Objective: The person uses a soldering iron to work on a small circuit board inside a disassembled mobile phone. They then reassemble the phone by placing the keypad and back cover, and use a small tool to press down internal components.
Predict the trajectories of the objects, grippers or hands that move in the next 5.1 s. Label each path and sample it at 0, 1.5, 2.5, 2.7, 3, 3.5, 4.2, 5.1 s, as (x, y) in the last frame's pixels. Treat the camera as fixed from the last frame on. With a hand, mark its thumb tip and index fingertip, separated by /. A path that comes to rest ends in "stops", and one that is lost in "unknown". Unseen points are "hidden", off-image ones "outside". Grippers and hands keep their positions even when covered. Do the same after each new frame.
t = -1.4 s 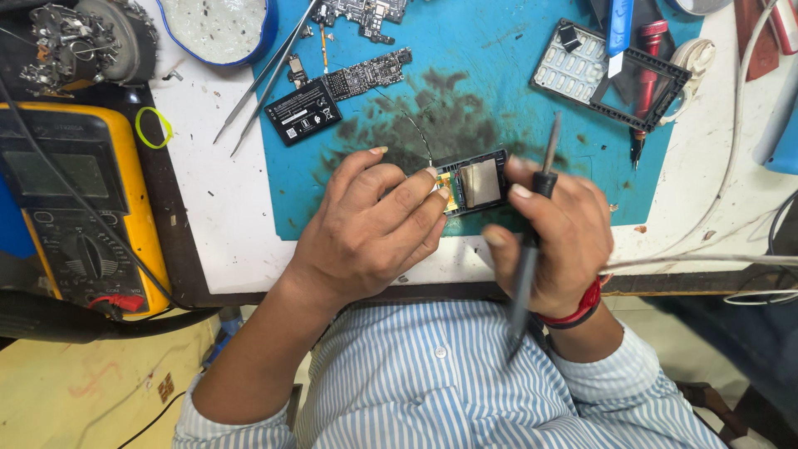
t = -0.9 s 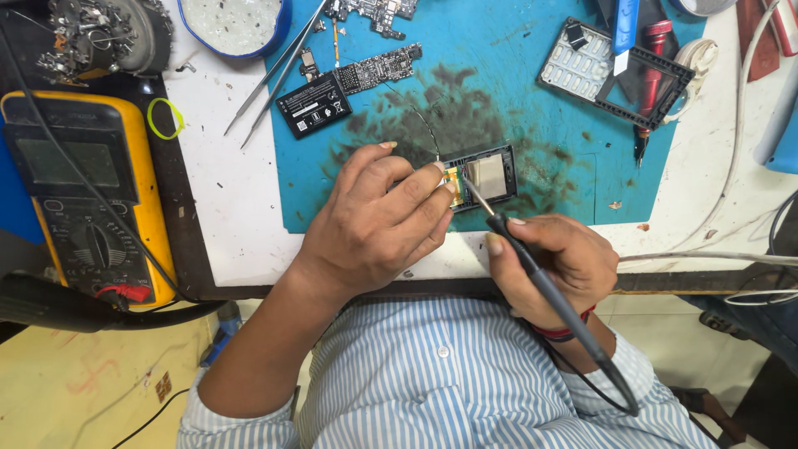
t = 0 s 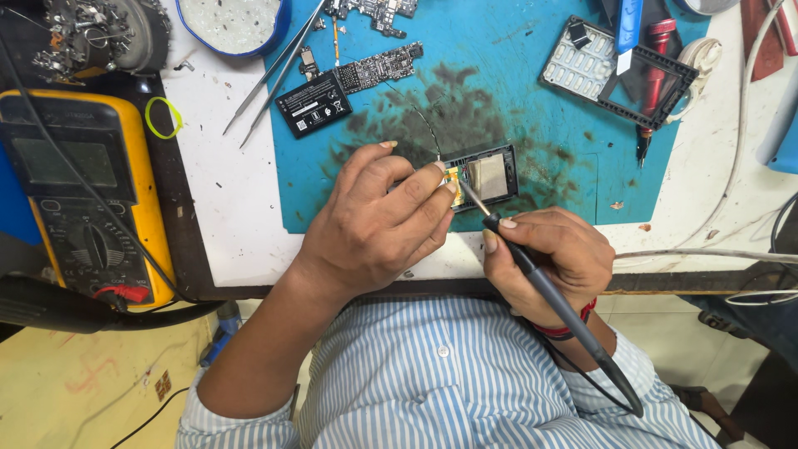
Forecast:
grey soldering iron: (537, 277) (538, 277) (548, 275) (545, 273) (544, 272) (535, 265) (534, 261) (600, 315)
left hand: (446, 209)/(446, 187) (448, 209)/(445, 189) (451, 205)/(449, 188) (451, 203)/(449, 185) (452, 203)/(450, 186) (446, 197)/(441, 184) (448, 196)/(443, 179) (361, 149)/(213, 37)
right hand: (489, 233)/(510, 225) (489, 234)/(509, 228) (496, 232)/(517, 226) (494, 230)/(514, 222) (494, 230)/(514, 222) (487, 221)/(507, 215) (487, 217)/(506, 212) (551, 265)/(570, 254)

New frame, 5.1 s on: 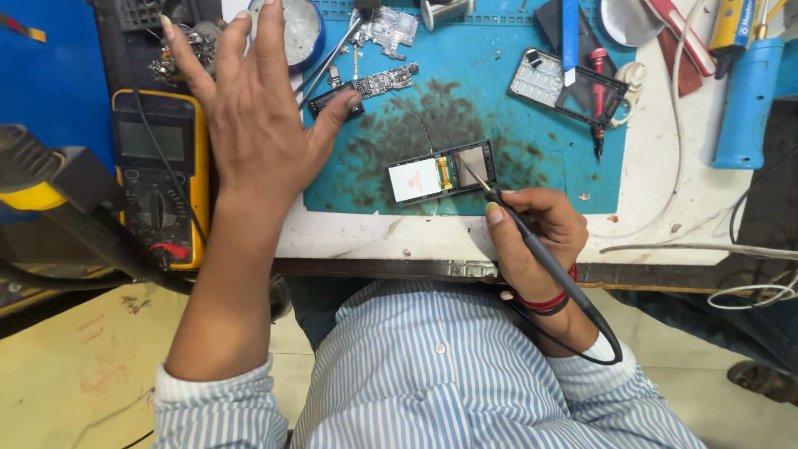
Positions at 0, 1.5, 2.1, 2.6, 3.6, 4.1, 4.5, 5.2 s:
grey soldering iron: (536, 246) (541, 224) (513, 203) (511, 187) (509, 186) (510, 189) stops
left hand: (348, 96)/(261, 10) (372, 167)/(329, 144) (440, 163)/(432, 142) (448, 160)/(432, 138) (451, 161)/(434, 137) (451, 162)/(433, 136) (451, 162)/(434, 138) (451, 166)/(433, 144)
right hand: (497, 207)/(510, 196) (507, 193)/(521, 180) (475, 172)/(488, 167) (473, 161)/(484, 154) (472, 160)/(484, 153) (474, 162)/(485, 155) stops

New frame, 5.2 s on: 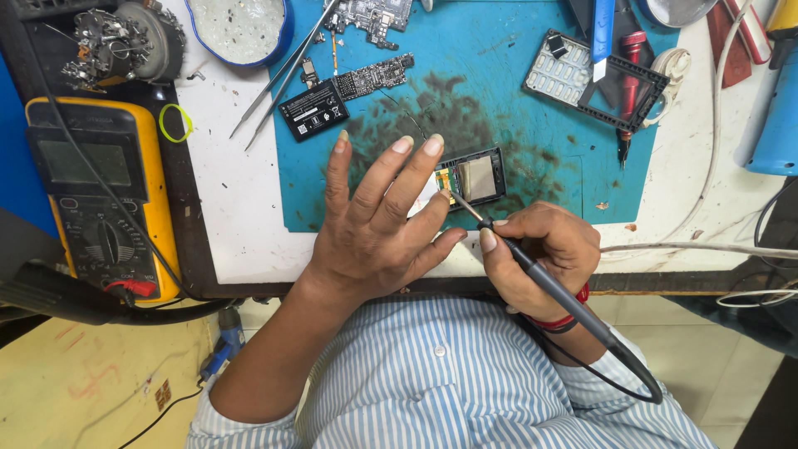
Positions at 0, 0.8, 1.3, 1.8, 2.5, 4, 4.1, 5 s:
left hand: (461, 232)/(438, 203) (446, 223)/(435, 202) (438, 217)/(435, 200) (437, 214)/(434, 197) (436, 216)/(433, 196) (440, 217)/(434, 195) stops

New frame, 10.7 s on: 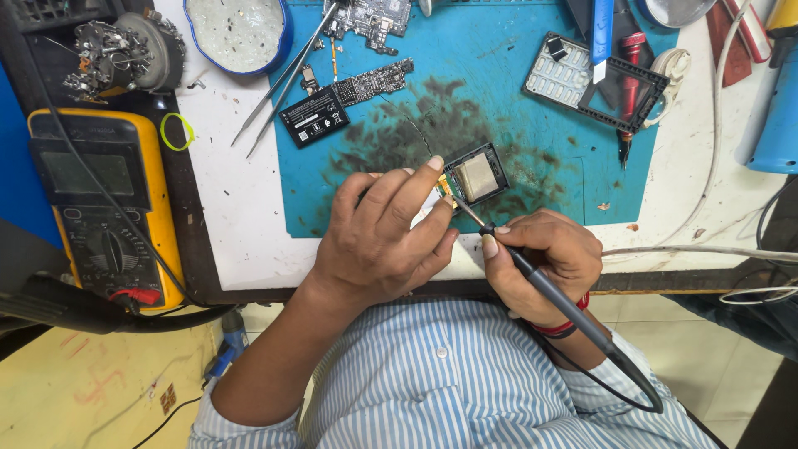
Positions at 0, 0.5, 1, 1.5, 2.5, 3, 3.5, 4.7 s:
grey soldering iron: (539, 279) (540, 281) (536, 274) (533, 272) (632, 376) hidden hidden hidden
opened black mobile phone with white display panel: (449, 188) (449, 188) (449, 188) (449, 189) (435, 212) (435, 212) (435, 212) (444, 196)
left hand: (454, 227)/(442, 198) (453, 229)/(443, 199) (456, 227)/(440, 197) (456, 227)/(439, 194) (380, 317)/(345, 341) (227, 444)/outside (334, 415)/(319, 420) (433, 248)/(399, 193)
right hand: (493, 238)/(505, 234) (493, 240)/(507, 235) (490, 237)/(504, 228) (485, 234)/(500, 226) (532, 281)/(547, 282) unknown

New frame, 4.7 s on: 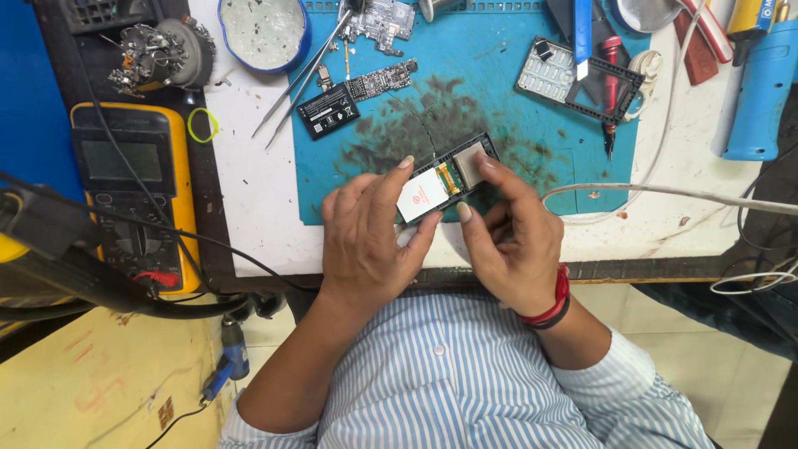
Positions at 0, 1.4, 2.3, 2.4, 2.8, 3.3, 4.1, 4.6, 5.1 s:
opened black mobile phone with white display panel: (444, 180) (442, 183) (448, 183) (448, 185) (446, 185) (446, 186) (440, 188) (437, 189) (431, 189)
left hand: (436, 219)/(405, 161) (430, 224)/(404, 170) (437, 225)/(444, 166) (440, 223)/(450, 170) (448, 223)/(446, 178) (437, 221)/(443, 184) (430, 223)/(405, 170) (428, 225)/(400, 173) (409, 240)/(374, 188)
right hand: (468, 211)/(489, 167) (448, 188)/(457, 160) (467, 211)/(464, 193) (470, 216)/(468, 202) (474, 227)/(458, 193) (484, 215)/(466, 187) (443, 228)/(429, 179) (449, 238)/(436, 185) (439, 245)/(433, 184)

